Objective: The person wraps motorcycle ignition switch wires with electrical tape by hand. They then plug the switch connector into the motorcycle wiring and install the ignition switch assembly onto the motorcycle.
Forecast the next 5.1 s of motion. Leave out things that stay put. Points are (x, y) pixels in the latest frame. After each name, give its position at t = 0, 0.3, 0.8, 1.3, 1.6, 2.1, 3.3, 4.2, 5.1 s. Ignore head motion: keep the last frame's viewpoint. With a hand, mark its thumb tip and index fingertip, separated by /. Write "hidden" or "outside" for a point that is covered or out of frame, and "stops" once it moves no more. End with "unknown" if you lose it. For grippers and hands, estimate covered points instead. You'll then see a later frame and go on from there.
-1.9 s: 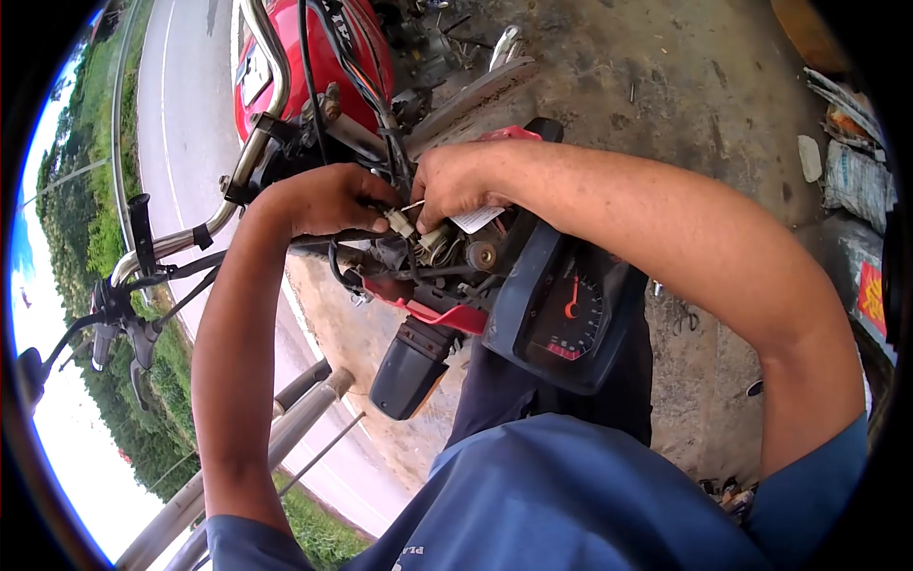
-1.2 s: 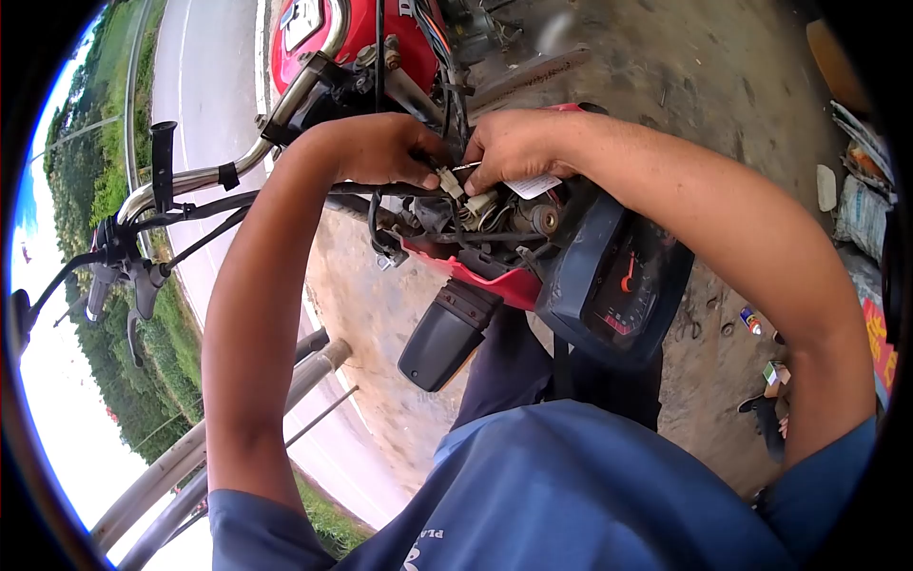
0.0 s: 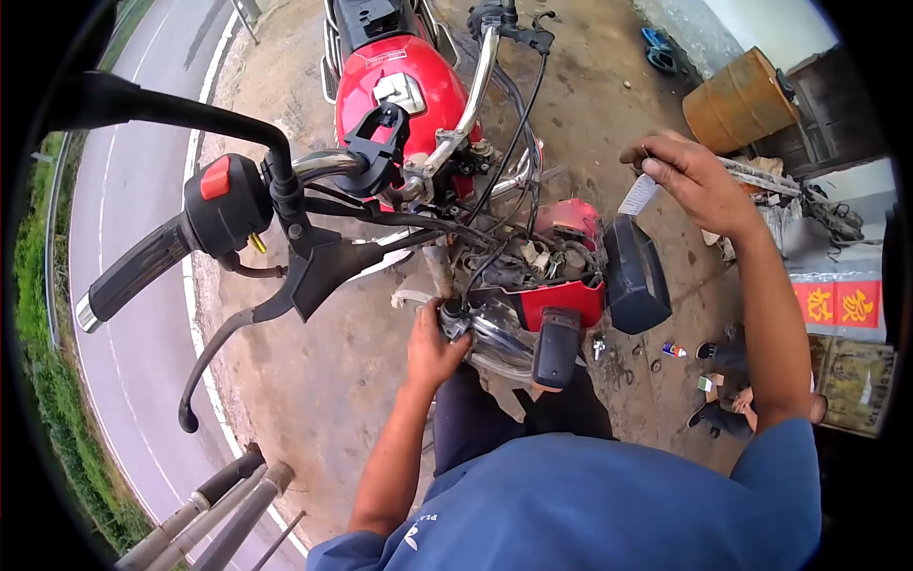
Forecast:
silver ignition switch assembly with cable and connector: (454, 321) (458, 370) (541, 411) (518, 433) (504, 425) (497, 436) (493, 428) (433, 393) (527, 322)
keys with white tag: (642, 183) (751, 438) (566, 514) (507, 548) (489, 530) (498, 501) (478, 496) (549, 422) (663, 350)
left hand: (464, 332)/(442, 301) (442, 358)/(470, 332) (535, 371)/(553, 383) (515, 402)/(520, 405) (494, 399)/(508, 397) (492, 411)/(505, 398) (491, 401)/(497, 374) (447, 384)/(442, 342) (540, 344)/(518, 330)
right hand: (649, 167)/(639, 164) (793, 457)/(774, 423) (570, 532)/(577, 514) (498, 551)/(518, 552) (488, 527)/(499, 527) (505, 498)/(510, 487) (506, 472)/(478, 475) (554, 423)/(556, 414) (662, 352)/(660, 351)

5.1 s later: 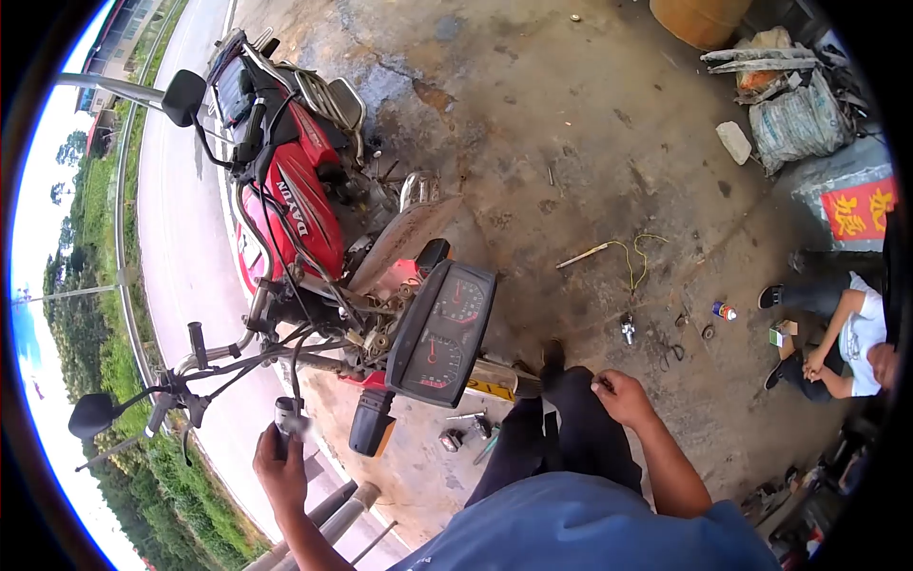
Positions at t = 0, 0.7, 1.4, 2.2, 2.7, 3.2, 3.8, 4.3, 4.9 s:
silver ignition switch assembly with cable and connector: (290, 421) (406, 341) (368, 354) (343, 313) (342, 348) (278, 338) (258, 283) stops
keys with white tag: (599, 383) (471, 341) (444, 372) (441, 196) (297, 1) (219, 54) (216, 122) (205, 114) (226, 134)
left hand: (293, 436)/(285, 426) (387, 341)/(407, 334) (368, 362)/(382, 347) (337, 314)/(349, 306) (335, 346)/(340, 359) (265, 356)/(279, 342) (242, 283)/(270, 290) (248, 276)/(271, 285) (255, 265)/(265, 283)
right hand: (594, 387)/(598, 383) (502, 354)/(483, 313) (441, 375)/(465, 361) (458, 175)/(461, 169) (314, 4)/(320, 23) (237, 51)/(243, 58) (227, 123)/(223, 125) (216, 112)/(212, 114) (238, 126)/(238, 126)

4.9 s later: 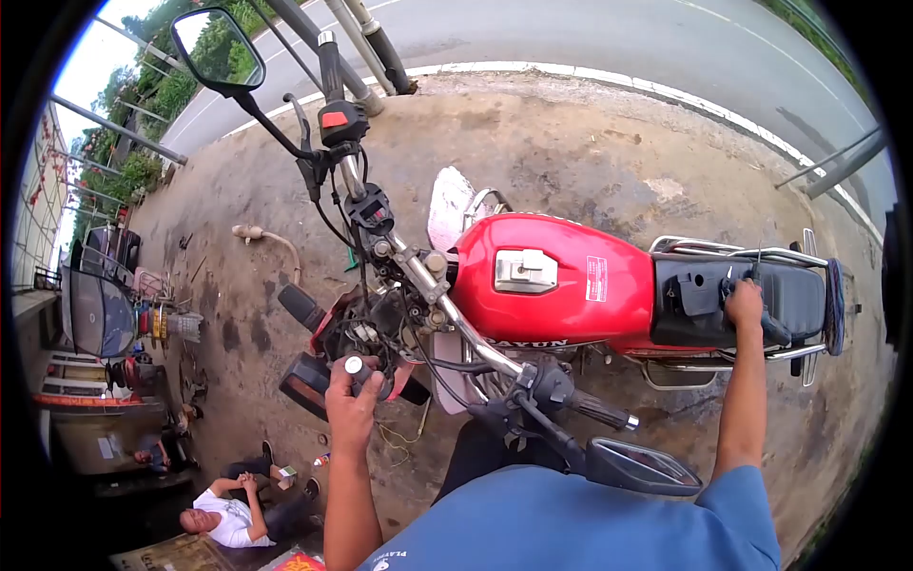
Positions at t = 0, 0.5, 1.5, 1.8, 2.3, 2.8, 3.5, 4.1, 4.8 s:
silver ignition switch assembly with cable and connector: (364, 375) (303, 383) (401, 324) (397, 310) (410, 304) (403, 297) (412, 291) stops
left hand: (377, 376)/(369, 364) (306, 389)/(297, 371) (372, 338)/(370, 308) (361, 313)/(378, 290) (378, 316)/(385, 294) (380, 296)/(389, 281) (391, 290)/(399, 284) (383, 290)/(392, 282) (398, 295)/(395, 283)
right hand: (733, 295)/(736, 291) (758, 240)/(756, 218) (371, 353)/(373, 325) (373, 331)/(380, 310) (389, 309)/(403, 296) (380, 318)/(399, 314) (401, 302)/(396, 280) (386, 307)/(382, 285) (388, 307)/(388, 284)

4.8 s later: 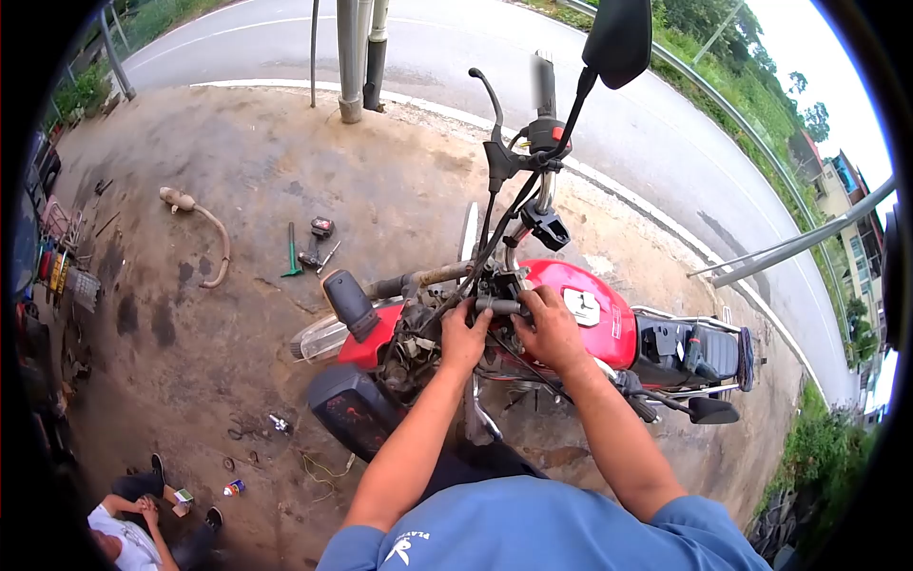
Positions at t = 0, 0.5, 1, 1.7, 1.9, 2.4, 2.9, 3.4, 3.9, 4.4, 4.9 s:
left hand: (486, 312)/(473, 300) (494, 348)/(468, 327) (428, 507)/(422, 502) outside outside (251, 524)/(255, 524) (189, 466)/(194, 468) (153, 239)/(156, 244) (254, 282)/(256, 287) stops
right hand: (517, 319)/(522, 297) (521, 320)/(519, 298) (519, 330)/(522, 295) (437, 492)/(426, 479) (309, 523)/(289, 515) (197, 422)/(196, 413) (211, 304)/(220, 306) (264, 282)/(268, 287) (308, 275)/(316, 279) (307, 291)/(304, 290) (295, 277)/(295, 281)

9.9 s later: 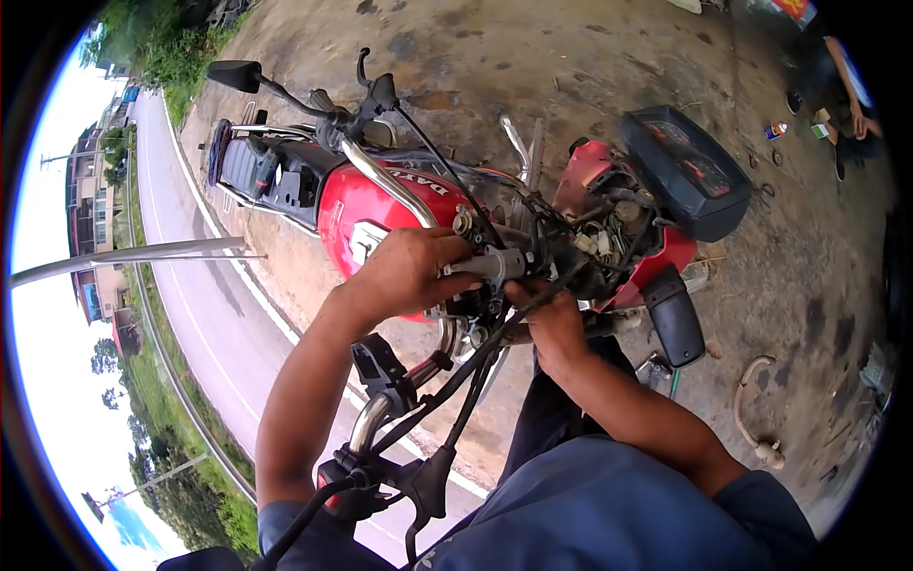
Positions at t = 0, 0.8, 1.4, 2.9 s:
left hand: (467, 284)/(464, 259) (459, 288)/(470, 260) (458, 289)/(473, 261) (484, 318)/(480, 302)

